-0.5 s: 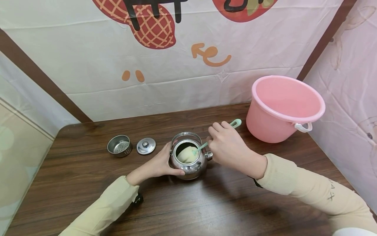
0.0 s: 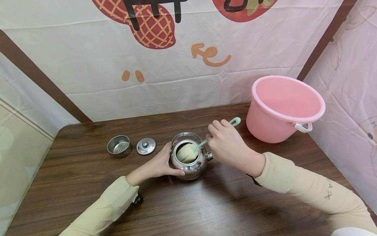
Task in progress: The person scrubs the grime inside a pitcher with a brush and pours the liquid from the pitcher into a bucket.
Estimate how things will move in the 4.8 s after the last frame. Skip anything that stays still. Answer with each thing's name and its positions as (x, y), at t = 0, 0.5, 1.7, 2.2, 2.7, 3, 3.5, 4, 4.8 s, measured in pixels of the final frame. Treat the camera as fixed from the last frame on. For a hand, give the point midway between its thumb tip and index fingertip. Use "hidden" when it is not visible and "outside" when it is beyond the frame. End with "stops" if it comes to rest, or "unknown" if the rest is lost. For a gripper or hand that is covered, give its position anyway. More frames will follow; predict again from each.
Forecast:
sponge brush with green handle: (205, 142) (204, 141) (220, 139) (228, 131) (235, 128) (240, 127) (247, 132) (251, 137) (251, 145)
right hand: (208, 139) (206, 137) (220, 132) (230, 128) (239, 128) (243, 130) (250, 135) (255, 141) (255, 150)

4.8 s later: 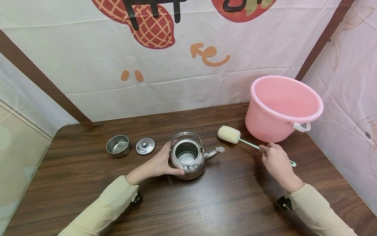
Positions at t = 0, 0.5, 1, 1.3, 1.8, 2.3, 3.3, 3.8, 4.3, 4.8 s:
left hand: (173, 155) (173, 155) (173, 155) (173, 155) (170, 152) (165, 150) (165, 155) (165, 154) (166, 155) (166, 151)
right hand: (254, 149) (253, 156) (254, 159) (249, 154) (227, 140) (205, 143) (198, 153) (198, 153) (199, 154) (200, 148)

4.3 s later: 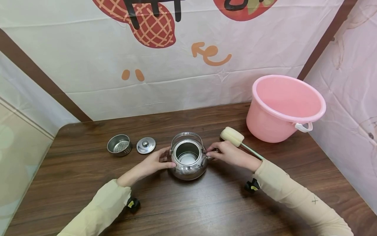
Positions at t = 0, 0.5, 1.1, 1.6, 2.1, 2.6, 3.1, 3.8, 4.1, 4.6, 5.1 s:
stainless steel pitcher: (188, 159) (189, 153) (196, 141) (203, 129) (215, 115) (226, 101) (236, 85) (256, 74) (263, 71) (273, 72) (281, 72)
left hand: (166, 155) (166, 151) (173, 138) (181, 128) (189, 114) (199, 99) (212, 86) (231, 74) (238, 72) (248, 74) (255, 75)
right hand: (199, 154) (200, 148) (207, 137) (216, 128) (227, 114) (238, 100) (251, 89) (271, 78) (276, 76) (284, 78) unknown

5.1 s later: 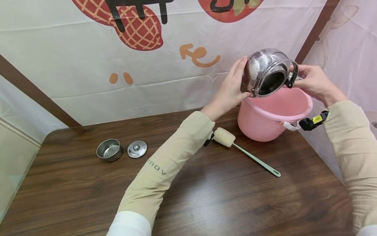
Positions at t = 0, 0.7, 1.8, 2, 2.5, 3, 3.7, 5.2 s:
stainless steel pitcher: (267, 73) (273, 74) (278, 74) (278, 74) (280, 73) (283, 71) (288, 69) (276, 76)
left hand: (242, 75) (247, 78) (249, 76) (248, 76) (248, 75) (248, 71) (250, 66) (244, 78)

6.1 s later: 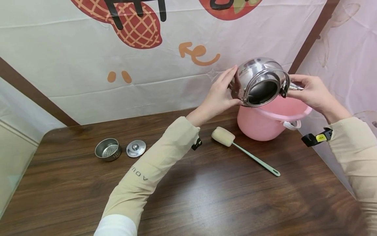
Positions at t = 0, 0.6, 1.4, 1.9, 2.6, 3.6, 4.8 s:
stainless steel pitcher: (259, 82) (248, 88) (231, 95) (218, 100) (205, 105) (187, 117) (181, 138)
left hand: (232, 84) (223, 89) (205, 95) (193, 101) (178, 103) (160, 115) (155, 136)
right hand: (272, 88) (263, 92) (247, 101) (234, 105) (221, 104) (205, 113) (195, 133)

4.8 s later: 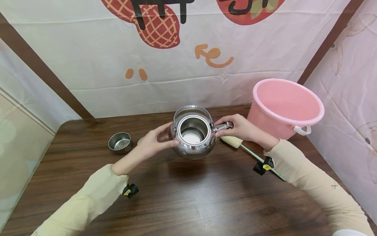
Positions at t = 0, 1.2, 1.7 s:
stainless steel pitcher: (193, 135) (191, 150) (191, 154)
left hand: (169, 132) (168, 146) (168, 150)
right hand: (207, 131) (202, 147) (201, 150)

